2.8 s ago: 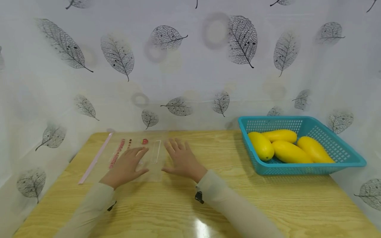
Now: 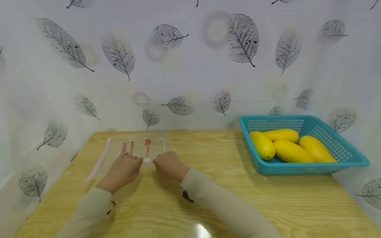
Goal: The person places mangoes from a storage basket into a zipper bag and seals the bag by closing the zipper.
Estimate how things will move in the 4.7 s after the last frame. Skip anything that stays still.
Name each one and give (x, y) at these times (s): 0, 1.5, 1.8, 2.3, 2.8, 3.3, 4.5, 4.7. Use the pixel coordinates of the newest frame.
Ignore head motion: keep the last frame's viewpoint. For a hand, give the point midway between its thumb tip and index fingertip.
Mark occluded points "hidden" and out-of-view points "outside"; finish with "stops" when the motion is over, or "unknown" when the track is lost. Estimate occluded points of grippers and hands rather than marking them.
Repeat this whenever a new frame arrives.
clear zipper bag with pink zip: (132, 153) (132, 159) (132, 159) (135, 160) (140, 160) (146, 161) (154, 162) (155, 162)
left hand: (137, 167) (139, 163) (141, 164) (141, 168) (148, 167) (161, 168) (153, 175) (157, 175)
right hand: (159, 166) (155, 159) (158, 155) (161, 155) (162, 157) (172, 151) (183, 144) (182, 143)

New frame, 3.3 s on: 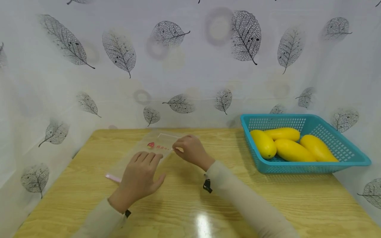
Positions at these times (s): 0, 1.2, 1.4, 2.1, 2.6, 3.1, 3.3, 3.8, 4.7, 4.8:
clear zipper bag with pink zip: (146, 159) (155, 160) (156, 160) (159, 158) (158, 158) (161, 158) (162, 158) (160, 156) (146, 166) (147, 167)
left hand: (162, 166) (154, 173) (157, 173) (172, 165) (178, 163) (180, 164) (180, 164) (168, 166) stops
right hand: (173, 149) (184, 142) (183, 141) (189, 134) (193, 149) (191, 153) (194, 151) (197, 150) (185, 146) (186, 146)

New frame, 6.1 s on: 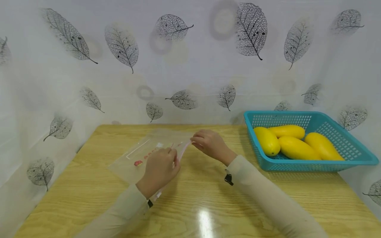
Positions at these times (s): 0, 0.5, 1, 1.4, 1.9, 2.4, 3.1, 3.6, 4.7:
clear zipper bag with pink zip: (152, 159) (155, 158) (154, 157) (156, 154) (155, 154) (154, 152) (155, 151) (159, 155) (161, 164)
left hand: (175, 161) (175, 159) (174, 159) (172, 154) (166, 145) (164, 142) (163, 143) (168, 147) (178, 152)
right hand: (191, 142) (187, 151) (186, 155) (187, 158) (187, 159) (188, 157) (187, 153) (191, 155) (195, 156)

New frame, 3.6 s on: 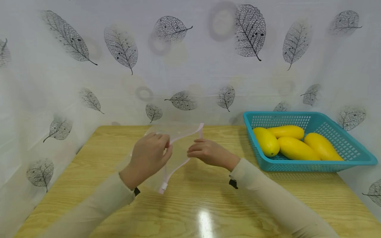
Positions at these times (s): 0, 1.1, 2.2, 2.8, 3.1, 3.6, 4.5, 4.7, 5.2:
clear zipper bag with pink zip: (158, 156) (161, 165) (161, 173) (163, 172) stops
left hand: (167, 148) (177, 152) (185, 155) (186, 155) (187, 155) stops
right hand: (190, 156) (195, 156) (198, 158) (199, 158) (201, 157) (210, 152) (246, 124) (253, 121) (264, 119)

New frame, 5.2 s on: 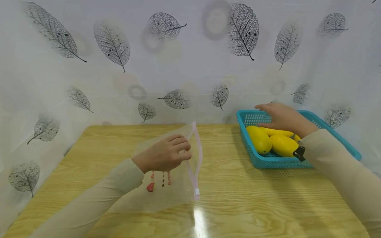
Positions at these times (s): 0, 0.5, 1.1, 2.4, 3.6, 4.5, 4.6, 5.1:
right hand: (258, 117) (258, 122) (258, 124) (256, 127) (256, 135) stops

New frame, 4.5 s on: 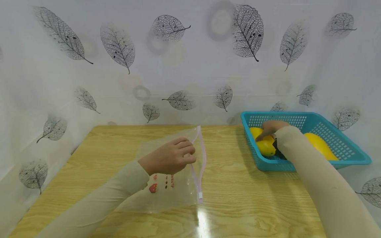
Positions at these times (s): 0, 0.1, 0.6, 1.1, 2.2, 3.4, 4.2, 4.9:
yellow mango: (263, 141) (263, 141) (262, 142) (262, 141) (262, 140) (262, 138) (266, 133) (265, 133)
right hand: (259, 140) (260, 140) (259, 138) (260, 138) (259, 139) (259, 138) (266, 131) (267, 131)

